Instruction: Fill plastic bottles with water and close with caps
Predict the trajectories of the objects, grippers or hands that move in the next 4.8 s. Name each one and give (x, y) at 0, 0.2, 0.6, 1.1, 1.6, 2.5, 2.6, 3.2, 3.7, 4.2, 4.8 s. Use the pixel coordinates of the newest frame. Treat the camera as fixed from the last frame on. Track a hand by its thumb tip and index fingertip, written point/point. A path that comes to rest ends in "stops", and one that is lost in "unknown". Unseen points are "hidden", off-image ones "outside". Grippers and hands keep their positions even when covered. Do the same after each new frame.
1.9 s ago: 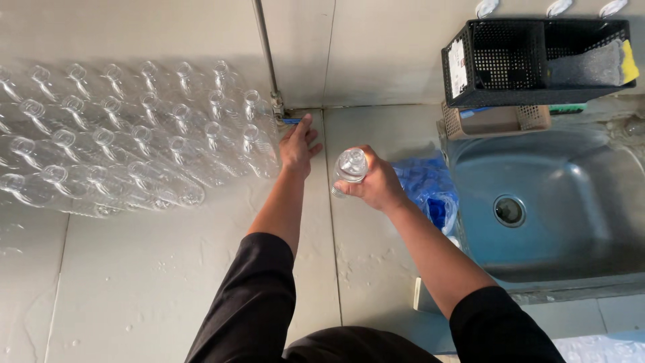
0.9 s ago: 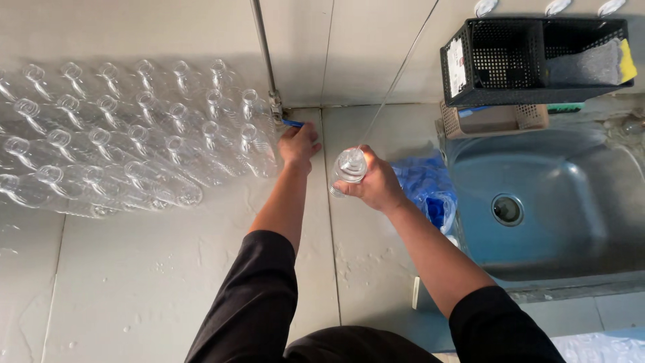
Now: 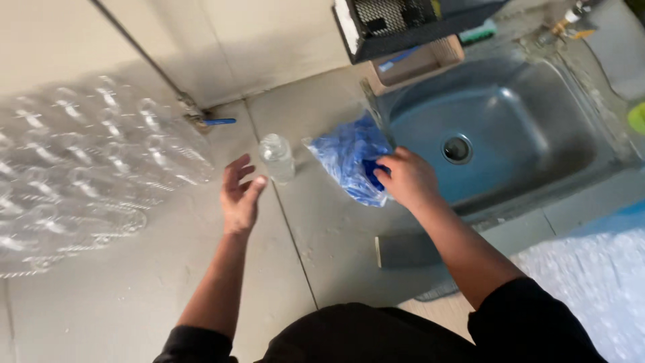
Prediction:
blue bottle cap: hidden hidden (315, 212) (298, 168) (274, 146) (270, 146) (271, 144) (270, 143) (267, 147) (270, 143) (265, 142)
left hand: (265, 177)/(246, 158) (281, 177)/(254, 160) (318, 216)/(316, 210) (298, 197)/(282, 185) (306, 168)/(284, 141) stops
right hand: (377, 171)/(380, 163) (378, 170)/(381, 163) (323, 205)/(323, 205) (292, 182)/(287, 159) (278, 159)/(273, 141) (275, 158)/(270, 135) (274, 159)/(273, 134) (271, 158)/(280, 135) (269, 165)/(265, 134) (261, 168)/(283, 131) (249, 134)/(295, 132)

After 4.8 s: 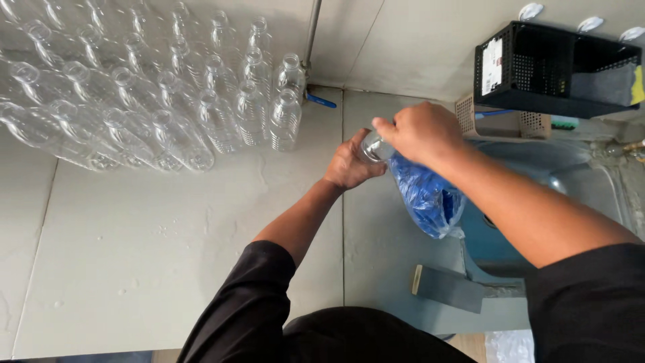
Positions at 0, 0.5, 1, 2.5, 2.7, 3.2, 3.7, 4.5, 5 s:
clear plastic bottle: (373, 149) (385, 194) (383, 235) (354, 242) (360, 259) (339, 197) (344, 213) (356, 216) (368, 223)
blue bottle cap: (398, 139) (407, 137) (420, 186) (388, 204) (396, 216) (389, 197) (382, 177) (396, 188) (405, 195)
left hand: (387, 173)/(376, 143) (392, 222)/(398, 194) (382, 247)/(385, 223) (364, 263)/(356, 222) (361, 258)/(368, 227) (301, 185)/(301, 188) (303, 192)/(317, 205) (309, 195)/(313, 210) (332, 194)/(355, 216)
right hand: (372, 125)/(406, 140) (432, 148)/(405, 117) (420, 203)/(419, 182) (373, 236)/(393, 193) (371, 218)/(407, 207) (379, 145)/(404, 169) (395, 190)/(367, 159) (388, 176)/(422, 181) (417, 210)/(397, 183)

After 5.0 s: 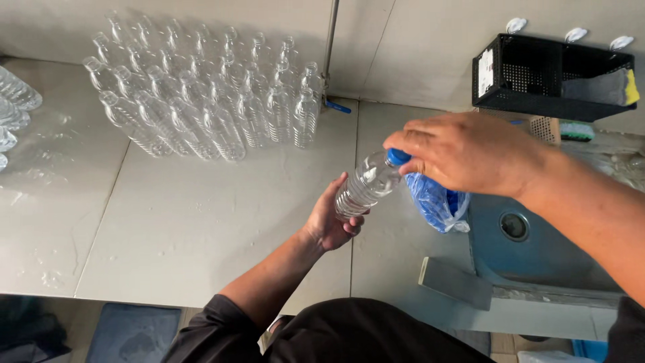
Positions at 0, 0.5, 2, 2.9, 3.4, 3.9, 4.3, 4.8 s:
clear plastic bottle: (369, 185) (371, 208) (353, 168) (317, 157) (308, 183) (155, 208) outside outside
blue bottle cap: (398, 156) (411, 201) hidden (380, 145) (219, 153) (39, 163) outside outside
left hand: (345, 175)/(364, 197) (353, 187)/(362, 207) (322, 168)/(321, 178) (289, 147)/(275, 151) (261, 172)/(259, 186) (124, 238)/(86, 220) outside outside
right hand: (408, 170)/(391, 144) (409, 217)/(422, 191) (381, 128)/(396, 157) (427, 114)/(422, 137) (347, 159)/(356, 169) (167, 178)/(189, 192) outside (61, 203)/(76, 197)

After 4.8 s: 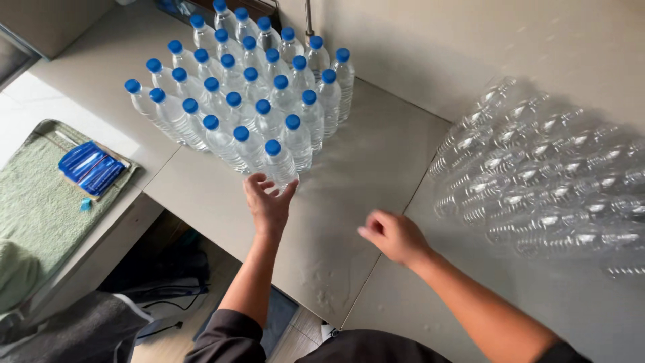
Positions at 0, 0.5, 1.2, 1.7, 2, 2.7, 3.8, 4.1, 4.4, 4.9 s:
left hand: (294, 179)/(262, 173) (297, 152)/(251, 74) (306, 174)/(295, 113) (299, 166)/(291, 110) (212, 67)/(205, 32) (240, 101)/(242, 77) (178, 46)/(180, 15) unknown
right hand: (363, 232)/(371, 229) (449, 311)/(456, 318) (451, 322)/(459, 331) (448, 323)/(455, 334) (460, 317)/(466, 327) (450, 313)/(456, 321) (463, 332)/(472, 342) (447, 314)/(454, 322) (482, 317)/(488, 320) outside

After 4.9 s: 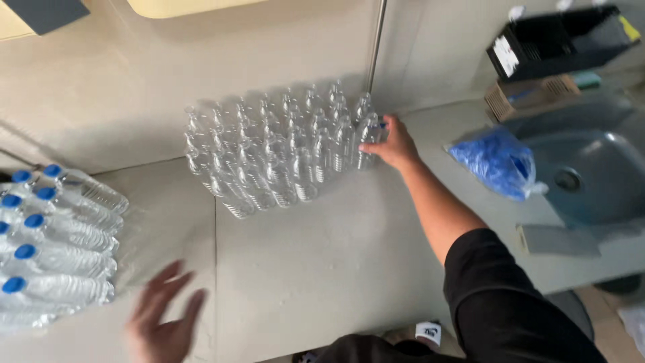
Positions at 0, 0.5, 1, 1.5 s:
clear plastic bottle: (369, 141) (444, 142) stops
blue valve lever: hidden (401, 118) (376, 127) (382, 121)
left hand: (208, 295)/(196, 277) (409, 193)/(400, 188) (381, 127)/(389, 138) (387, 116)/(393, 123)
right hand: (361, 149)/(385, 120) (436, 152)/(438, 125) (434, 155)/(429, 126) (432, 156)/(435, 126)

